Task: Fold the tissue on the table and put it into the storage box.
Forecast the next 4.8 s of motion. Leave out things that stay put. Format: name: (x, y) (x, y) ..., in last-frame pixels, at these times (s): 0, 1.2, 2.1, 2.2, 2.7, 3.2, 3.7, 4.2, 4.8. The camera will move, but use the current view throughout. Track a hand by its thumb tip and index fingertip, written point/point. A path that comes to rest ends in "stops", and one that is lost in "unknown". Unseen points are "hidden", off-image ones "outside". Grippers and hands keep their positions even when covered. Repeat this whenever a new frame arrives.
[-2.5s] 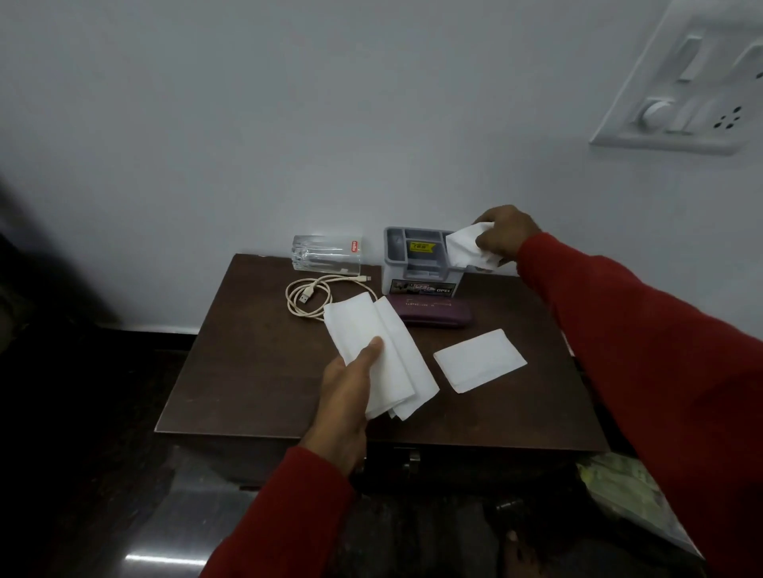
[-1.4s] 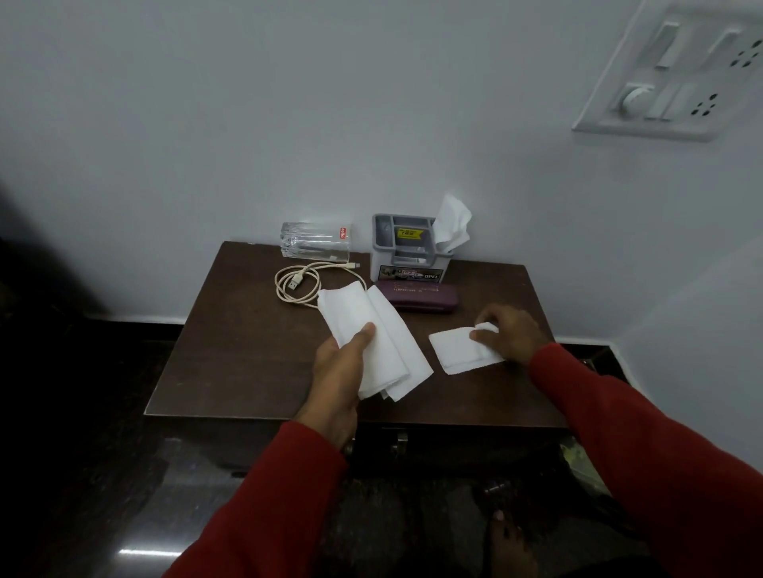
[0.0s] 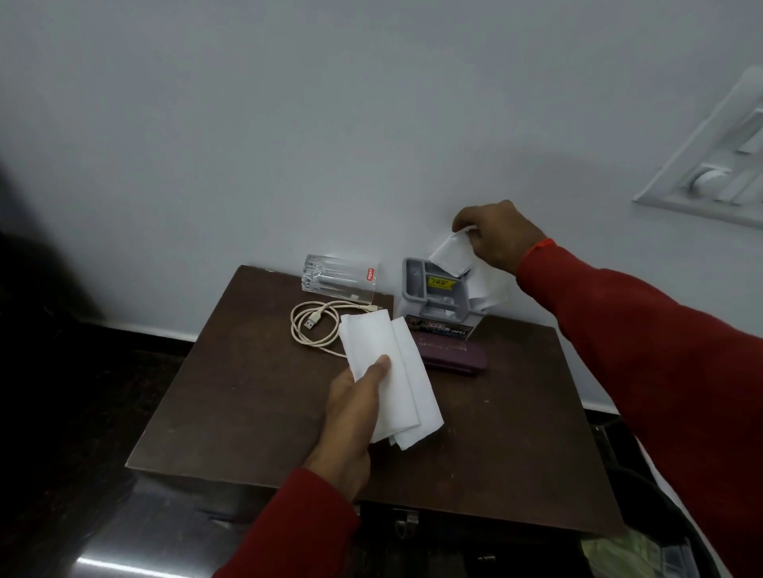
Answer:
folded white tissue: (454, 251) (448, 258) (448, 268) stops
stack of white tissues: (391, 377) (391, 374) (395, 375) (400, 377) (411, 383) (397, 380) (391, 359) (377, 388) (432, 305)
left hand: (385, 357)/(381, 357) (385, 352)/(378, 355) (393, 355)/(390, 353) (402, 360)/(393, 352) (393, 363)/(402, 362) (385, 372)/(381, 353) (361, 353)/(380, 345) (359, 344)/(373, 347) (355, 367)/(349, 359)
right hand: (476, 233)/(456, 230) (457, 242)/(449, 241) (442, 261)/(437, 251) (405, 305)/(404, 299) (408, 346)/(397, 326) (412, 380)/(408, 354) (417, 367)/(406, 325) (389, 391)/(377, 352) (457, 293)/(457, 273)

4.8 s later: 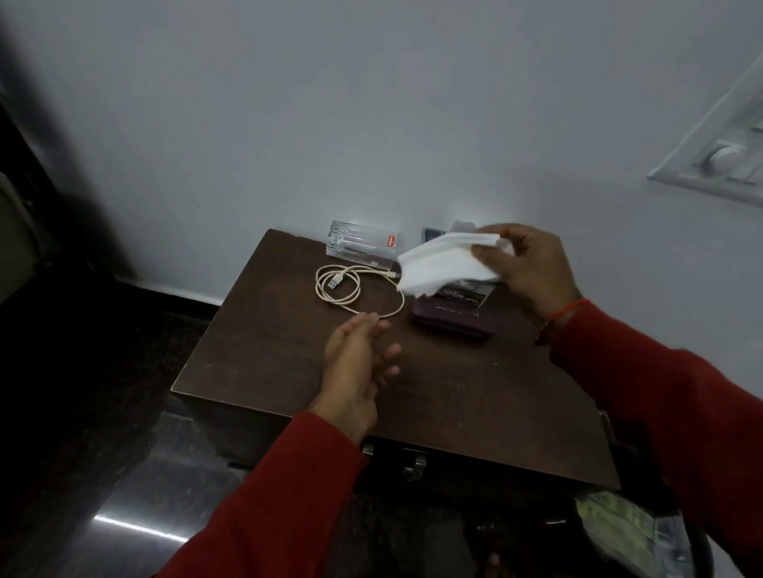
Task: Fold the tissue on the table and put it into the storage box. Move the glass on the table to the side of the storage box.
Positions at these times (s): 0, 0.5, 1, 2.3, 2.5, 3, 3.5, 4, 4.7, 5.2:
stack of white tissues: (451, 262) (461, 238) (460, 223) (453, 230) (451, 235) (443, 234) (444, 240) (439, 244) (445, 235) (445, 235)
left hand: (377, 314)/(372, 308) (384, 310)/(392, 310) (383, 310)/(391, 311) (384, 311)/(394, 311) (385, 311)/(393, 311) (384, 310)/(393, 311) (385, 311)/(393, 311) (382, 313)/(393, 307) (355, 305)/(363, 299) (363, 305)/(371, 301)
right hand: (475, 252)/(476, 233) (487, 224)/(476, 218) (487, 196)/(467, 194) (480, 216)/(461, 209) (479, 211)/(458, 207) (444, 227)/(442, 206) (455, 224)/(452, 224) (442, 225)/(444, 234) (375, 248)/(379, 252) (365, 243)/(386, 249)

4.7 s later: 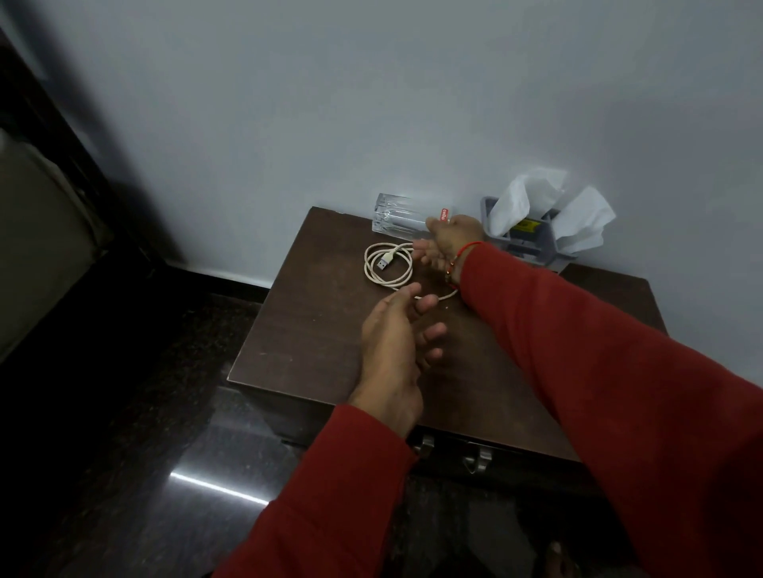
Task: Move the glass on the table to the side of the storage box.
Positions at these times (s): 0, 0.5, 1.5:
clear drinking glass: (410, 216) (422, 219) (666, 274)
left hand: (416, 289)/(424, 282) (425, 290)/(433, 284) (479, 307)/(481, 302)
right hand: (428, 222)/(433, 226) (423, 218)/(446, 224) (666, 273)/(685, 276)

